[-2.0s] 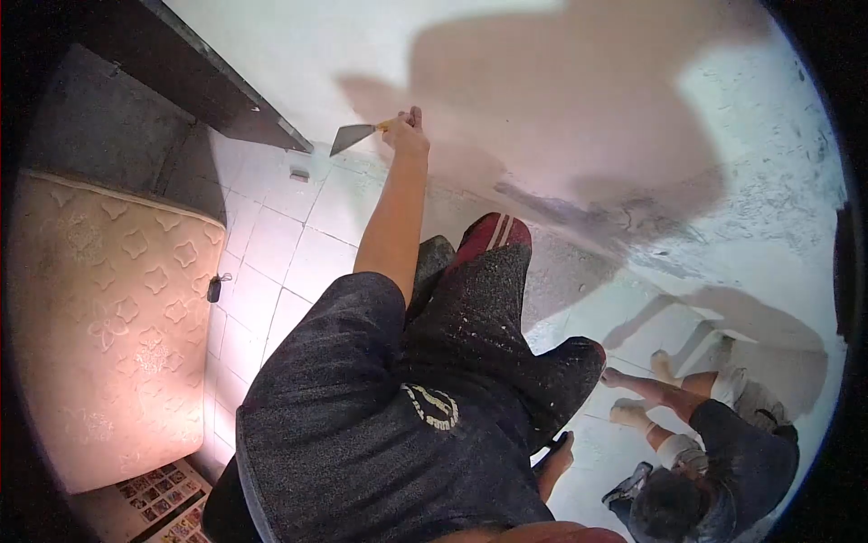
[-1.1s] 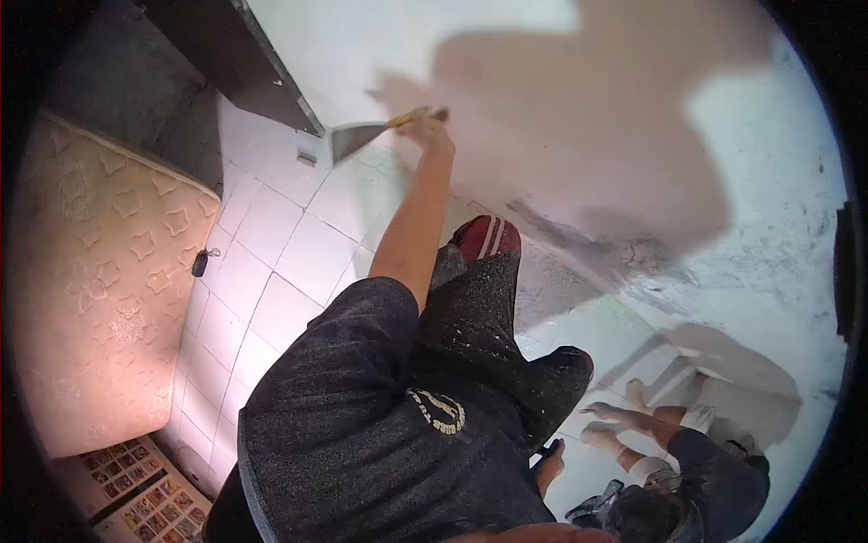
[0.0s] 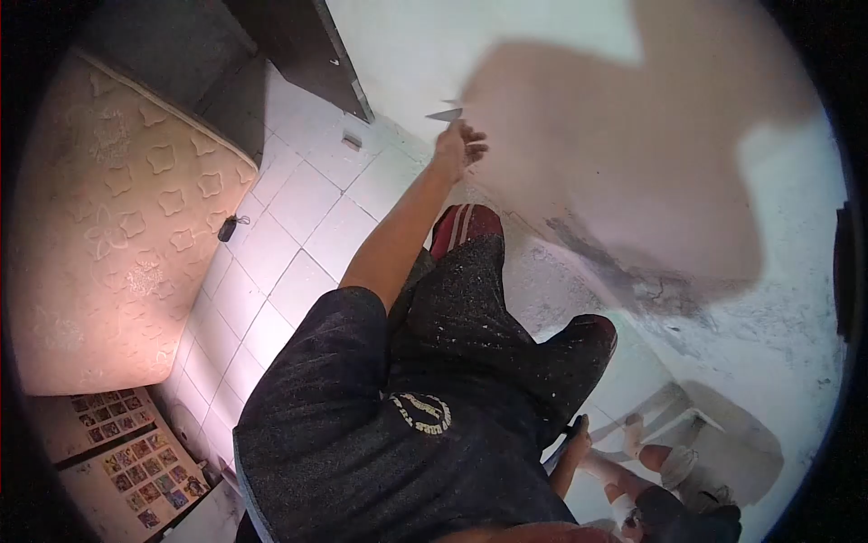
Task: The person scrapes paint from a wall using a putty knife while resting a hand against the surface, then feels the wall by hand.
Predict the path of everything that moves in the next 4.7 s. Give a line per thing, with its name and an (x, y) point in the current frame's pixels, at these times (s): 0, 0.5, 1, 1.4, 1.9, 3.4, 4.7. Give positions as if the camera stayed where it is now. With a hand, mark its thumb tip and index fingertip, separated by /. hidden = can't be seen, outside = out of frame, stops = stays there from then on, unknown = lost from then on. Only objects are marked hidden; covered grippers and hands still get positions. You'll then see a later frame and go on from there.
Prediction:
putty knife with yellow handle: (452, 117) (360, 138) (345, 103) (343, 116) (311, 149) (356, 129) (457, 47)
left hand: (461, 120)/(471, 131) (394, 129)/(402, 133) (370, 133)/(361, 128) (336, 142)/(325, 135) (311, 150)/(303, 147) (352, 125)/(344, 116) (413, 80)/(419, 68)
right hand: (585, 415)/(572, 423) (592, 399)/(577, 408) (592, 381)/(579, 392) (592, 365)/(580, 376) (591, 356)/(580, 366) (591, 368)/(578, 380) (580, 425)/(565, 432)

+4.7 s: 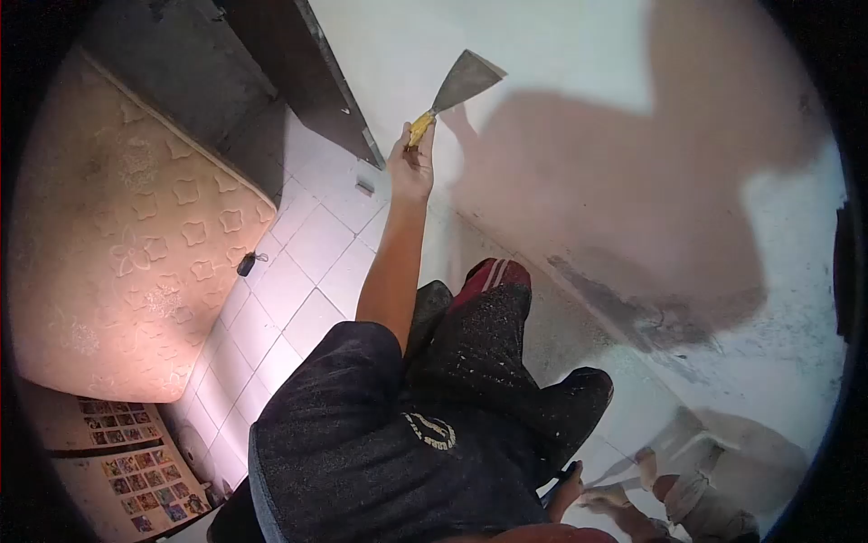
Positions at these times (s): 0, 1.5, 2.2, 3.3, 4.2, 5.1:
putty knife with yellow handle: (443, 102) (469, 113) (462, 133) (446, 163) (677, 366) (824, 273)
left hand: (406, 135)/(412, 123) (455, 133)/(455, 147) (449, 162)/(449, 167) (463, 180)/(464, 185) (586, 341)/(591, 333) (762, 115)/(779, 74)
right hand: (581, 461)/(567, 469) (586, 470)/(570, 475) (584, 450)/(574, 459) (573, 338)/(578, 336) (710, 353)/(691, 367) unknown

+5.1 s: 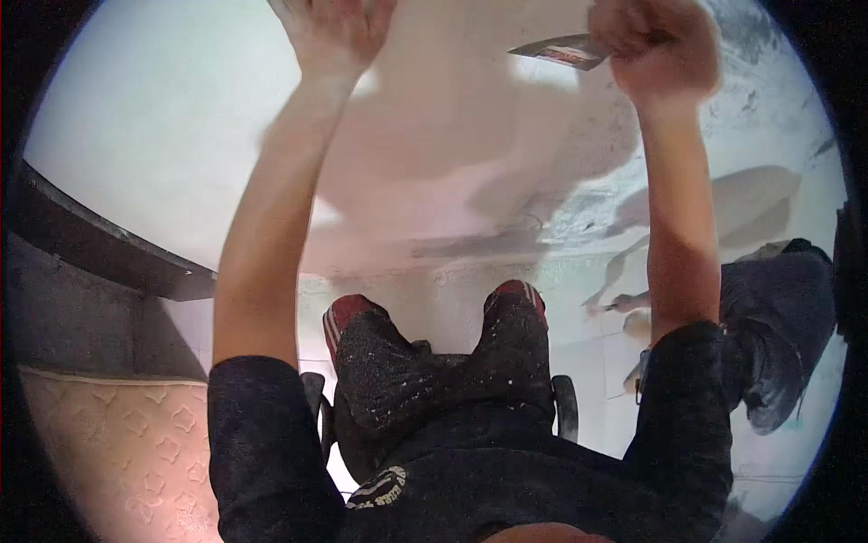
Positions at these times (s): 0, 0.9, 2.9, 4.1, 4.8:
putty knife with yellow handle: (590, 52) (602, 43) (543, 35) (590, 34) (591, 50)
right hand: outside/(655, 28) (682, 11)/(676, 45) outside/(576, 23) (658, 0)/(653, 40) (658, 23)/(655, 57)

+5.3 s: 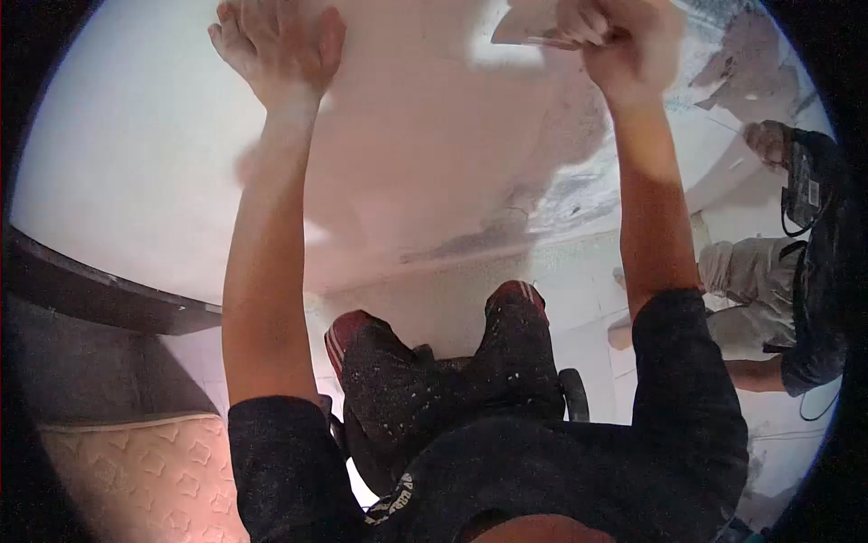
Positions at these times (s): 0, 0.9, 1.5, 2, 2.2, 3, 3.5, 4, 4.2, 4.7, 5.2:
putty knife with yellow handle: (556, 41) (502, 36) (497, 36) (470, 44) (491, 59) (495, 25) (494, 21) (455, 101) (480, 75) (469, 63) (473, 34)
left hand: (328, 11)/outside (322, 12)/outside (318, 10)/outside (311, 8)/outside (317, 15)/outside (305, 10)/outside (305, 13)/outside (301, 23)/outside (302, 28)/outside (303, 22)/outside (309, 19)/outside
right hand: outside/(604, 28) outside/(561, 15) outside/(551, 20) outside/(531, 39) outside/(550, 21) outside outside/(583, 4) (455, 41)/(463, 47) (538, 11)/(549, 51) (512, 20)/(541, 60) outside/(581, 46)

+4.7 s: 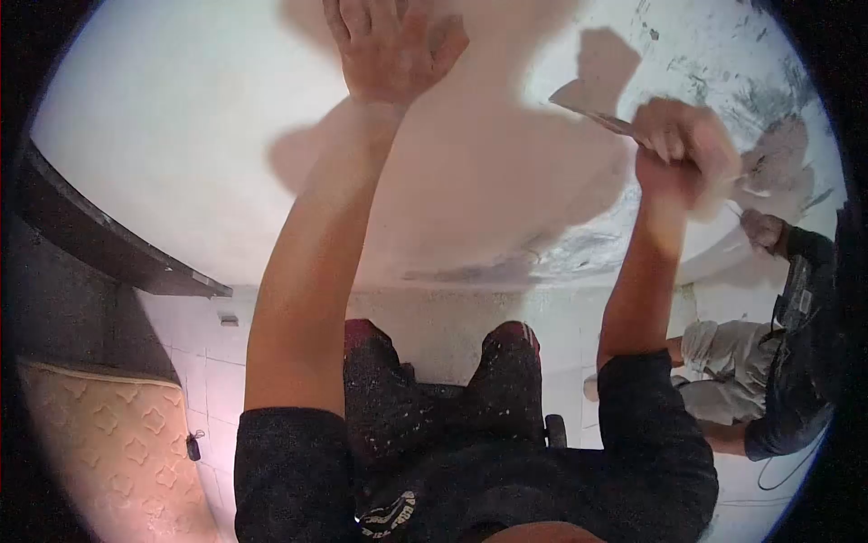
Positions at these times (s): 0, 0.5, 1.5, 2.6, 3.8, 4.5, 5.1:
putty knife with yellow handle: (616, 125) (620, 100) (552, 425) (554, 433) (651, 111) (664, 117) (643, 115)
left hand: (460, 12)/outside (452, 10)/outside (522, 138)/(538, 93) (518, 163)/(542, 129) (505, 12)/outside (513, 9)/outside (543, 23)/outside
right hand: (670, 113)/(667, 146) (708, 104)/(695, 145) (558, 388)/(562, 397) (560, 397)/(564, 406) (734, 115)/(715, 136) (730, 135)/(705, 151) (692, 98)/(687, 125)

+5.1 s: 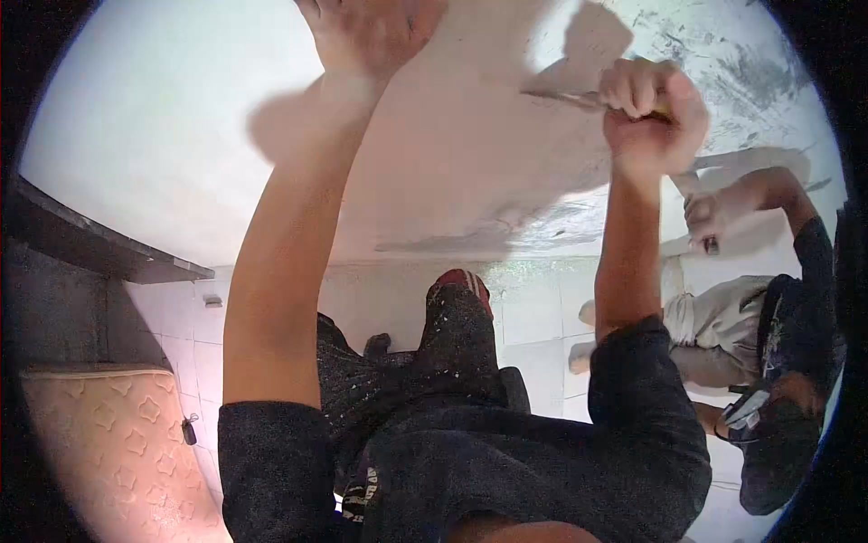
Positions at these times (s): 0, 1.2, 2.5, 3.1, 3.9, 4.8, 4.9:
putty knife with yellow handle: (587, 100) (627, 102) (604, 120) (652, 108) (650, 125) (674, 136) (630, 127)
right hand: (671, 77)/(661, 118) (713, 143)/(701, 163) (670, 91)/(663, 123) (741, 135)/(712, 151) (746, 163)/(715, 172) (701, 127)/(693, 151) (726, 132)/(704, 158)

